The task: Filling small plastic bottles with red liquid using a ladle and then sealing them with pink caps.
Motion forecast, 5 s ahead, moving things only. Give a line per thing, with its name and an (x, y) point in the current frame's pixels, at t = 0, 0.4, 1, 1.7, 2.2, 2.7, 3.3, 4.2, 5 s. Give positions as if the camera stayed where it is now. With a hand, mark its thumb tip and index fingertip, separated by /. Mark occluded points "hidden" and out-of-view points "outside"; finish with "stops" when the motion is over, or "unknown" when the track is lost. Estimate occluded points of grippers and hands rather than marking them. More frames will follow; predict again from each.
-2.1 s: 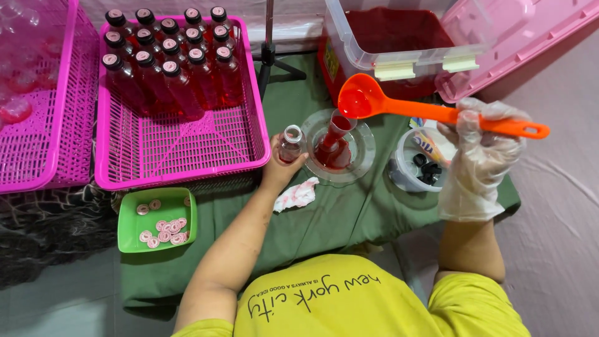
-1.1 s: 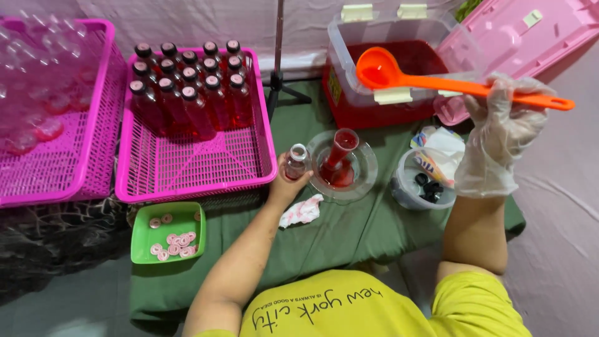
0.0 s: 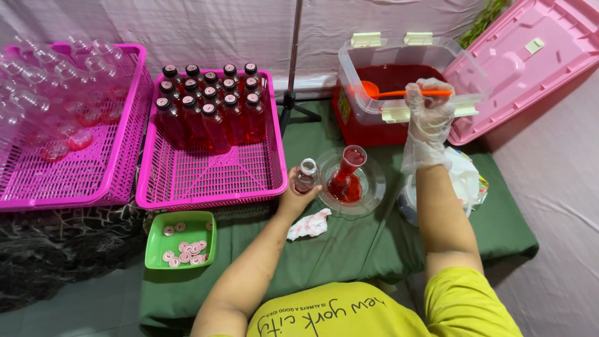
orange plastic ladle: (401, 93) (381, 93) (376, 96) stops
clear measuring cylinder: (347, 169) (347, 169) (347, 169) (347, 171) (334, 169) (328, 168) (333, 165) (339, 158) (338, 157)
right hand: (411, 82)/(426, 85) (395, 104)/(414, 102) (368, 164)/(400, 142) (333, 170)/(357, 149) (320, 170)/(338, 148) (316, 176)/(324, 145) (329, 174)/(329, 145) (331, 171)/(331, 137) (334, 162)/(328, 139)

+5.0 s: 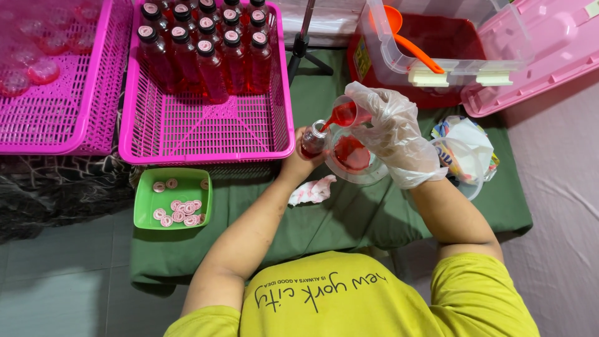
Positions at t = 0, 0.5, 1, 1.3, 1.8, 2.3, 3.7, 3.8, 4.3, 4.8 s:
orange plastic ladle: (411, 48) (411, 48) (411, 48) (411, 48) (411, 48) (411, 48) (433, 21) (432, 22) (451, 35) (515, 48)
clear measuring cylinder: (356, 118) (357, 115) (357, 114) (357, 113) (357, 113) (356, 113) (361, 135) stops
right hand: (351, 124)/(349, 96) (354, 119)/(347, 92) (360, 114)/(350, 87) (356, 115)/(344, 86) (360, 115)/(346, 91) (357, 119)/(341, 94) (457, 5)/(475, 9) (454, 9)/(489, 14) (482, 23)/(492, 29) (583, 45)/(597, 56)

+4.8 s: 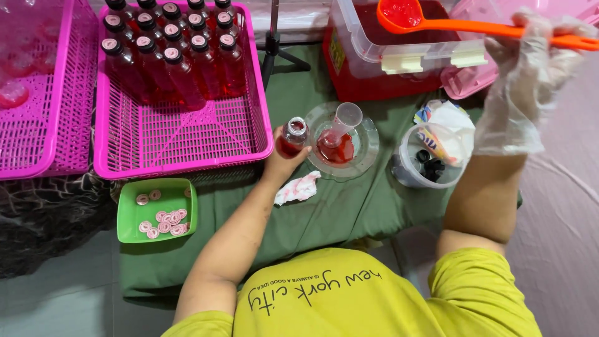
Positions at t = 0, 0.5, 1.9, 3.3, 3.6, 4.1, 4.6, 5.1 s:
orange plastic ladle: (477, 27) (448, 106) (458, 90) (472, 72) (444, 112) (433, 121) (429, 131) (468, 51)
right hand: (541, 18)/(556, 29) (502, 101)/(512, 109) (518, 98)/(534, 99) (538, 71)/(550, 76) (494, 112)/(510, 118) (466, 144)/(485, 142) (451, 167)/(469, 168) (522, 57)/(535, 59)

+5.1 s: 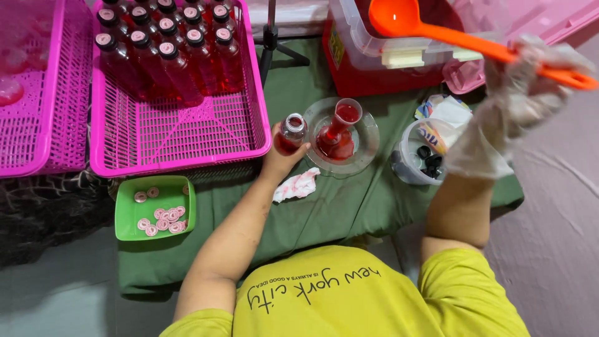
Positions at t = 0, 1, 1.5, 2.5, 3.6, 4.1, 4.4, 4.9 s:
orange plastic ladle: (473, 43) (385, 33) stops
clear measuring cylinder: (340, 124) (340, 124) (340, 124) (342, 127) (319, 123) (322, 121) stops
right hand: (529, 50)/(543, 52) (404, 50)/(440, 44) (328, 133)/(376, 90) (330, 128)/(354, 103) (308, 130)/(317, 100) (314, 128)/(326, 94) (312, 124)/(328, 98) (315, 125)/(324, 98)

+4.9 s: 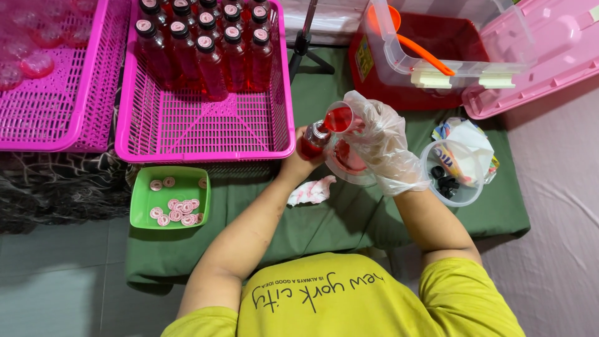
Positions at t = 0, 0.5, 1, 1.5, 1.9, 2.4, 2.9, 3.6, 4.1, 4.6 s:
clear measuring cylinder: (347, 126) (347, 127) (349, 126) (353, 133) (363, 140) stops
small clear plastic bottle: (314, 140) (314, 141) (315, 141) (317, 140) (313, 142) (301, 140) (306, 140) (311, 135) (319, 138) (318, 140)
black bottle cap: hidden hidden hidden hidden hidden hidden hidden (443, 127) (332, 123) (329, 126)
left hand: (330, 155)/(316, 132) (331, 155)/(316, 132) (331, 154)/(315, 132) (327, 156)/(316, 133) (332, 157)/(315, 131) (325, 156)/(296, 129) (323, 178)/(294, 137) (330, 161)/(302, 125) (333, 151)/(318, 123) (334, 152)/(319, 125)
right hand: (340, 131)/(351, 106) (343, 106)/(351, 111) (339, 111)/(346, 109) (335, 137)/(361, 106) (350, 145)/(377, 120) (475, 146)/(477, 134) (436, 197)/(436, 177) (419, 151)/(421, 119) (335, 136)/(322, 129) (326, 136)/(314, 119)

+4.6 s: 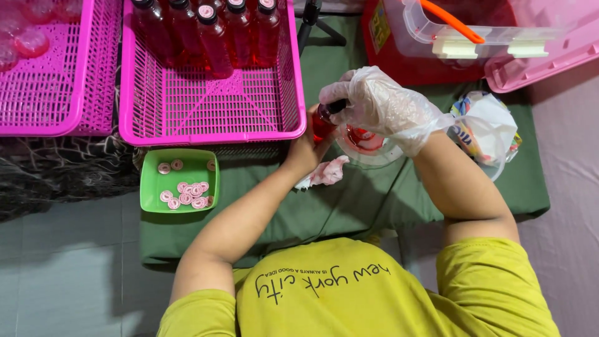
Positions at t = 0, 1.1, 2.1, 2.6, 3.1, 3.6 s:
small clear plastic bottle: (325, 121) (306, 156) (242, 193) stops
black bottle cap: (337, 106) (313, 147) (246, 191) stops
left hand: (342, 134)/(326, 105) (312, 194)/(290, 145) (194, 203)/(193, 188) (195, 195)/(197, 189) (200, 190)/(203, 189) (198, 190)/(205, 189)
right hand: (333, 117)/(321, 98) (292, 186)/(288, 150) (219, 212)/(217, 174) (222, 207)/(219, 173) (222, 215)/(219, 171) (229, 209)/(221, 177)

